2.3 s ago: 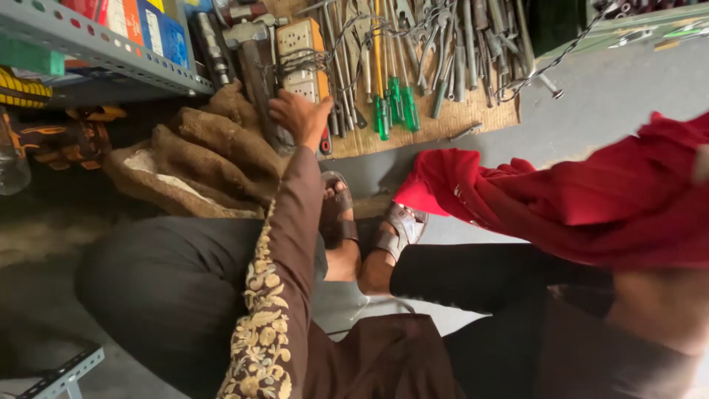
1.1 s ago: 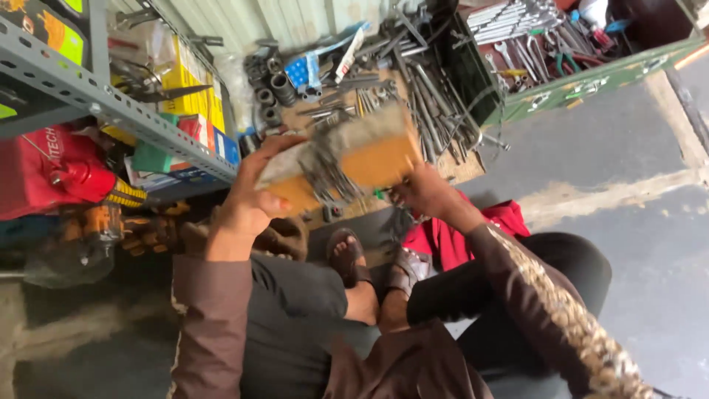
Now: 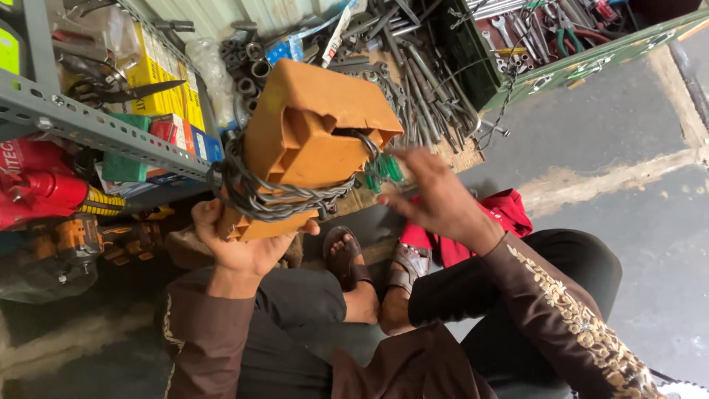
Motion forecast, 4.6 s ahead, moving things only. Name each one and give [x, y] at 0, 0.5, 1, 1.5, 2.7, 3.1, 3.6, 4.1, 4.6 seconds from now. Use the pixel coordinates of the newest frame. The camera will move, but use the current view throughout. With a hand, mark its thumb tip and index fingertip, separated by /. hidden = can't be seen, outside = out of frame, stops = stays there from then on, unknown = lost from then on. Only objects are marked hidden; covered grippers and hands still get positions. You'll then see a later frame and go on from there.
orange and white extension socket box with twisted cord: [301, 155] [313, 147] [310, 131] [303, 137] [348, 250] [329, 221] [333, 224] [339, 219] [341, 228]
left hand: [205, 198]/[265, 164] [222, 190]/[286, 168] [239, 177]/[307, 164] [232, 186]/[311, 179] [277, 234]/[304, 204] [306, 246]/[307, 176] [287, 241]/[296, 162] [311, 219]/[316, 161] [313, 222]/[322, 173]
right hand: [387, 192]/[393, 146] [390, 195]/[388, 185] [378, 242]/[354, 209] [406, 178]/[397, 157] [529, 99]/[516, 88] [453, 152]/[447, 113] [392, 205]/[387, 192] [402, 189]/[399, 185] [398, 226]/[387, 214]

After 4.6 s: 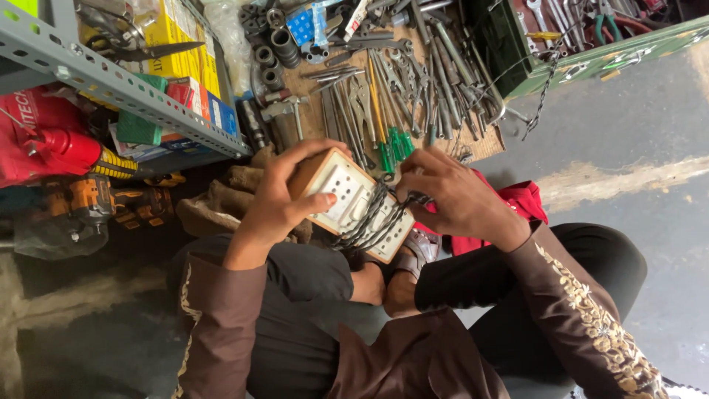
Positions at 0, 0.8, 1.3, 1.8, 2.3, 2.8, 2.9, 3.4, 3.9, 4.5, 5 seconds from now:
orange and white extension socket box with twisted cord: [354, 205] [342, 200] [338, 208] [346, 224] [330, 202] [336, 189] [342, 189] [325, 174] [333, 194] [278, 126] [262, 192]
left hand: [327, 196]/[339, 146] [304, 189]/[317, 134] [295, 198]/[315, 146] [267, 121]/[284, 110] [260, 137]/[279, 124] [309, 198]/[305, 153] [318, 195]/[308, 146] [284, 188]/[259, 130] [278, 205]/[272, 152] [212, 158]/[211, 115] [286, 173]/[282, 124]
right hand: [413, 206]/[403, 194] [439, 199]/[415, 181] [429, 215]/[396, 188] [407, 249]/[388, 231] [397, 223]/[391, 199] [411, 204]/[411, 186] [416, 207]/[414, 188] [413, 207]/[407, 215] [457, 152]/[456, 125] [461, 199]/[443, 193] [505, 128]/[497, 117]

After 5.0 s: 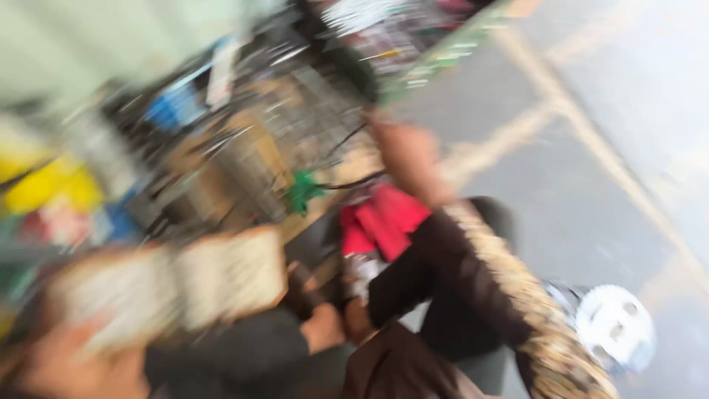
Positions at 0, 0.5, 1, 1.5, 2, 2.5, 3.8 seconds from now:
orange and white extension socket box with twisted cord: [168, 288] [212, 251] [243, 233] [251, 234] [243, 231] [215, 224] [219, 252]
right hand: [391, 142]/[381, 134] [458, 87]/[453, 74] [340, 231]/[317, 212] [299, 318]/[284, 297] [366, 257]/[358, 257] [380, 239]/[377, 237] [364, 163]/[357, 160]

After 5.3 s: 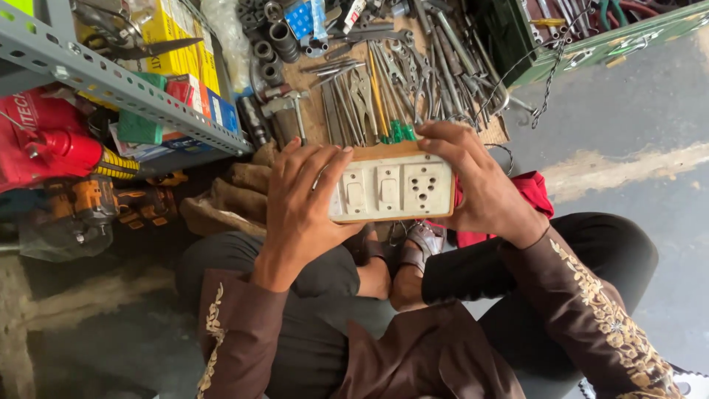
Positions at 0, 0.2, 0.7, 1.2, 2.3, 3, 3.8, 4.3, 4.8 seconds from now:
orange and white extension socket box with twisted cord: [374, 185] [372, 181] [388, 141] [365, 180] [165, 149] [206, 175] [299, 172] [383, 112] [392, 189]
left hand: [362, 211]/[349, 149] [366, 217]/[338, 145] [360, 193]/[305, 141] [381, 220]/[337, 148] [149, 188]/[177, 139] [198, 170]/[218, 151] [303, 170]/[300, 158] [311, 164]/[276, 142] [328, 178]/[339, 165]
right hand: [420, 216]/[422, 145] [419, 215]/[423, 136] [423, 191]/[456, 110] [410, 227]/[435, 111] [424, 188]/[423, 179] [370, 245]/[376, 232] [365, 227]/[377, 160] [464, 134]/[447, 134] [463, 147]/[442, 146]

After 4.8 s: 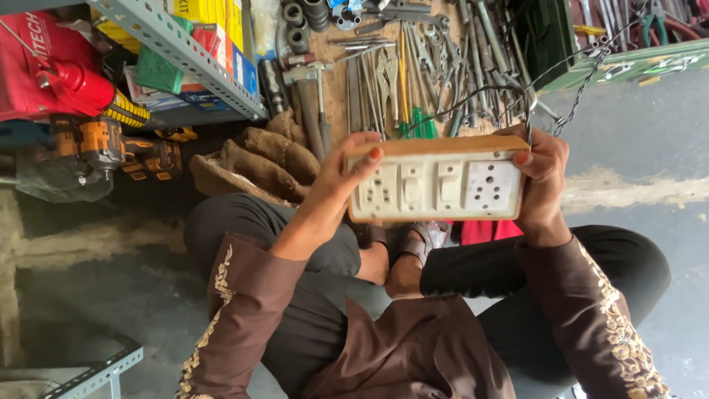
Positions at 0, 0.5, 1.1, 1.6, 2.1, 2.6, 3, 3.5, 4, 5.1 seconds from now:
orange and white extension socket box with twisted cord: [435, 180] [387, 150] [356, 111] [385, 194] [348, 119] [402, 250] [382, 174] [328, 111] [372, 129] [286, 95]
left hand: [375, 155]/[383, 143] [373, 147]/[346, 122] [285, 117]/[294, 108] [380, 194]/[363, 157] [343, 133]/[308, 103] [342, 181]/[354, 161] [383, 181]/[357, 145] [329, 131]/[282, 104] [331, 161]/[296, 122] [214, 136]/[201, 125]
right hand: [524, 151]/[493, 146] [565, 114]/[541, 135] [397, 223]/[395, 212] [474, 183]/[486, 165] [458, 212]/[436, 200] [418, 224]/[407, 206] [429, 209]/[435, 188] [417, 200]/[423, 178] [426, 197]/[423, 165] [421, 222]/[407, 191]

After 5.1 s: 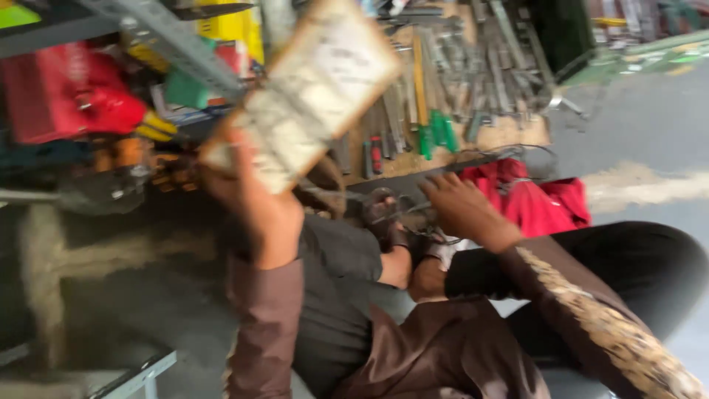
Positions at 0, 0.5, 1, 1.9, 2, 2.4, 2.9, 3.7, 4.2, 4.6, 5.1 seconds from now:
orange and white extension socket box with twisted cord: [301, 98] [363, 107] [275, 72] [377, 168] [400, 247] [371, 137] [351, 122] [421, 260] [374, 131] [306, 108] [308, 119]
left hand: [236, 138]/[223, 130] [321, 127]/[304, 116] [211, 112]/[226, 84] [297, 131]/[310, 118] [362, 179]/[365, 156] [361, 137]/[329, 124] [312, 123]/[298, 118] [387, 185]/[391, 168] [379, 145]/[342, 123] [273, 123]/[250, 117] [263, 120]/[256, 118]
right hand: [439, 217]/[423, 187] [388, 240]/[381, 232] [406, 199]/[419, 194] [439, 181]/[444, 174] [461, 154]/[466, 147] [428, 231]/[415, 215] [455, 172]/[460, 197] [436, 181]/[433, 173] [430, 210]/[428, 189] [408, 216]/[413, 222] [482, 174]/[472, 195]

